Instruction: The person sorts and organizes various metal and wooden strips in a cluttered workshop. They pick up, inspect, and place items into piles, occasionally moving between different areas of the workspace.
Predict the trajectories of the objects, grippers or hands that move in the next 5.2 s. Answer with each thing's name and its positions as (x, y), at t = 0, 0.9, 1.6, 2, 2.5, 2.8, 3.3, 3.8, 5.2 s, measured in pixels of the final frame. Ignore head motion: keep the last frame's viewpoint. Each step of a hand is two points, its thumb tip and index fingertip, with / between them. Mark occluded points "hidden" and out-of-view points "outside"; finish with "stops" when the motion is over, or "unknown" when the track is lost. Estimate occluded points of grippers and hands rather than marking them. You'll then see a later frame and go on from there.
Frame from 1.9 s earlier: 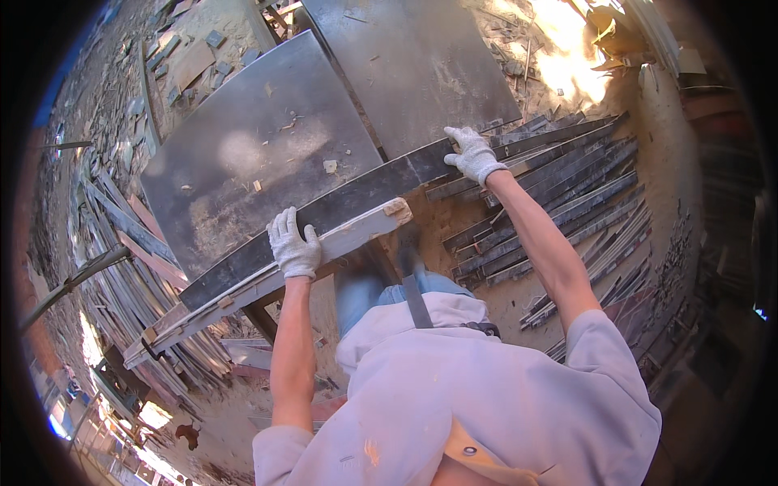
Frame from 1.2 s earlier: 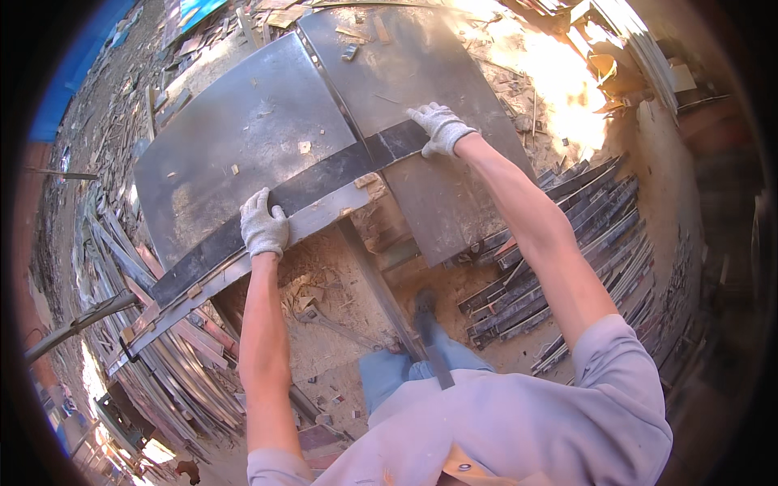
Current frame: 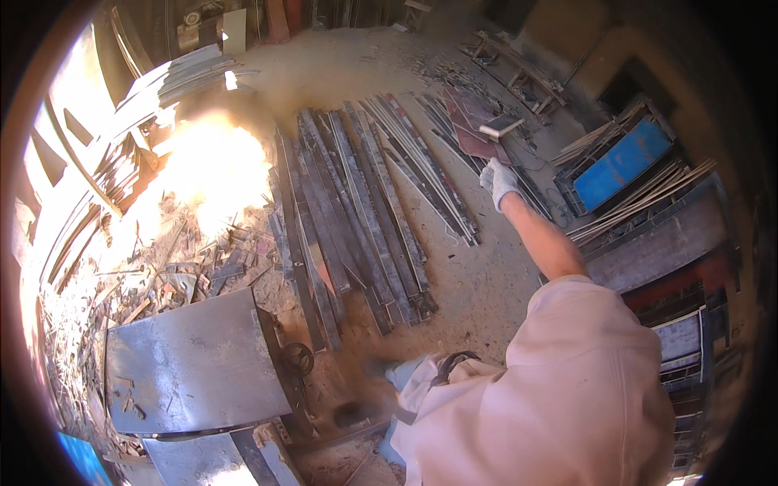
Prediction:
long black plywood strip: (253, 457) (342, 460) (334, 467) (334, 480) (364, 431) (425, 440) (425, 410) (425, 416) (509, 377)
sliding metal saw table with fence: (201, 465) outside outside outside (304, 450) (372, 471) (373, 471) (379, 472) (473, 417)
short black plywood piece: hidden hidden hidden (342, 383) (578, 104) hidden hidden hidden hidden
left hand: outside (352, 472)/outside (345, 484)/outside (340, 483)/outside (392, 472)/(381, 481) (430, 446)/(414, 453) (438, 434)/(419, 448) (439, 442)/(421, 448) (520, 391)/(508, 394)
right hand: (486, 158)/(480, 165) (298, 360)/(279, 359) (309, 359)/(276, 371) (332, 364)/(326, 347) (536, 160)/(533, 167) (421, 333)/(405, 320) (398, 321)/(379, 312) (406, 319)/(376, 329) (513, 274)/(502, 269)

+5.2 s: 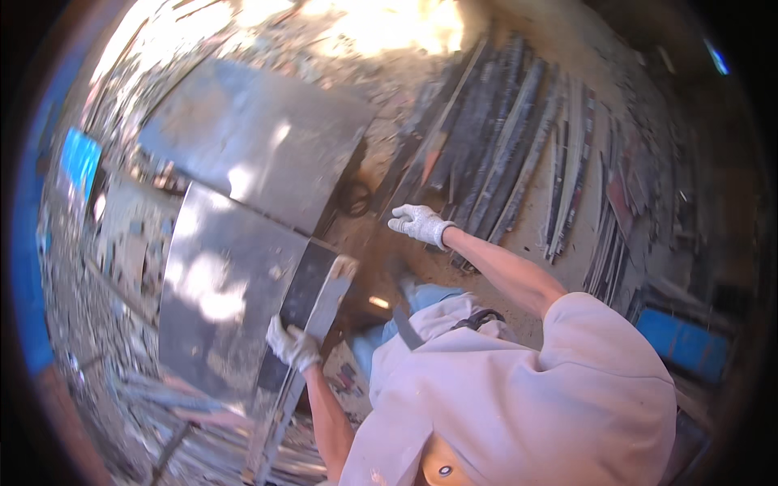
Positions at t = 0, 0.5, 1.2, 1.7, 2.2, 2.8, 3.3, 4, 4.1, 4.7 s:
long black plywood strip: (295, 306) (327, 286) (326, 285) (311, 296) (352, 310) (454, 326) (449, 311) (456, 307) stops
sliding metal saw table with fence: (225, 292) (238, 303) (242, 314) (245, 320) (287, 292) (362, 356) (355, 355) (369, 364) (371, 368) (378, 371)
short black plywood piece: hidden hidden hidden (406, 258) (707, 247) hidden hidden hidden hidden hidden
left hand: (289, 328)/(277, 317) (313, 331)/(287, 325) (304, 337)/(289, 327) (296, 338)/(282, 328) (345, 347)/(333, 340) (436, 360)/(416, 358) (423, 360)/(410, 353) (428, 361)/(418, 353) (430, 363)/(422, 353) (433, 363)/(429, 351)
right hand: (389, 223)/(394, 212) (364, 213)/(349, 198) (378, 214)/(346, 202) (403, 242)/(408, 227) (668, 252)/(659, 251) (478, 288)/(462, 268) (482, 265)/(465, 242) (490, 256)/(471, 245) (491, 256)/(472, 246) (495, 249)/(476, 238)

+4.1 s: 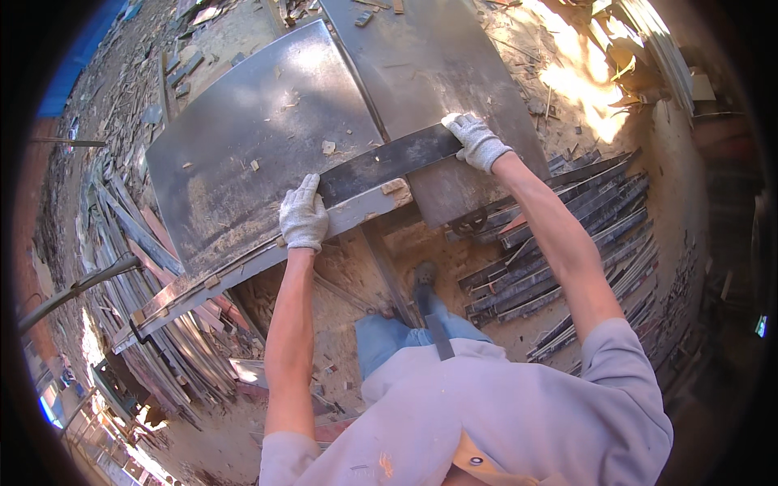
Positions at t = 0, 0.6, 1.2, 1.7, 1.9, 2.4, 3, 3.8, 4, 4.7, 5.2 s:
long black plywood strip: (384, 163) (390, 159) (354, 166) (340, 140) (478, 73) hidden hidden hidden hidden hidden hidden
sliding metal saw table with fence: (264, 141) (265, 141) (259, 139) (332, 141) stops
short black plywood piece: hidden hidden (449, 147) (515, 207) (566, 135) (660, 344) hidden hidden hidden hidden hidden
left hand: (316, 196)/(316, 176) (317, 192)/(322, 173) (314, 186)/(318, 164) (326, 155)/(323, 161) (459, 89)/(457, 99) (468, 284)/(460, 286) (388, 385)/(379, 359) outside outside outside (401, 485)/(393, 481)
right hand: (459, 153)/(444, 121) (468, 151)/(452, 118) (464, 182)/(483, 163) (516, 238)/(513, 229) (573, 177)/(564, 168) (665, 354)/(656, 350) (638, 357)/(639, 338) (569, 427)/(566, 415) (552, 453)/(546, 440) (526, 457)/(520, 452) (543, 414)/(540, 408)

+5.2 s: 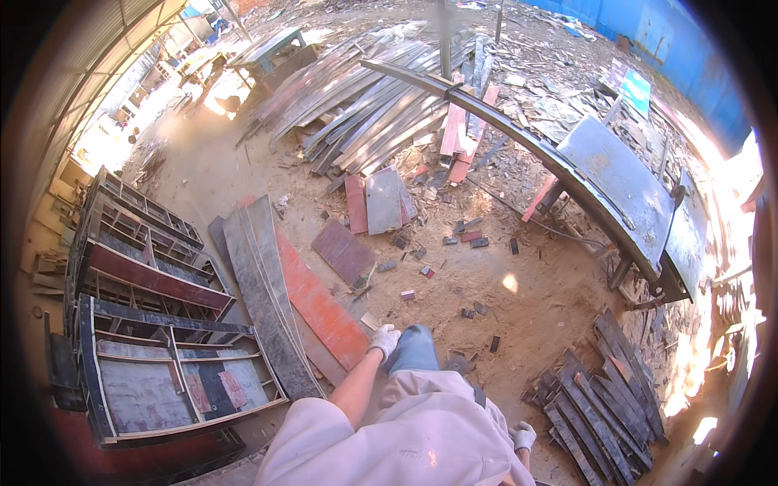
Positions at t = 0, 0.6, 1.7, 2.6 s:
sliding metal saw table with fence: (617, 188) (617, 188) (608, 198) (602, 186)
left hand: (399, 333)/(391, 327) (484, 296)/(477, 294) (632, 252)/(626, 253) (624, 238)/(614, 241)
right hand: (518, 426)/(520, 420) (554, 404)/(554, 400) (636, 361)/(634, 357) (641, 316)/(643, 313)

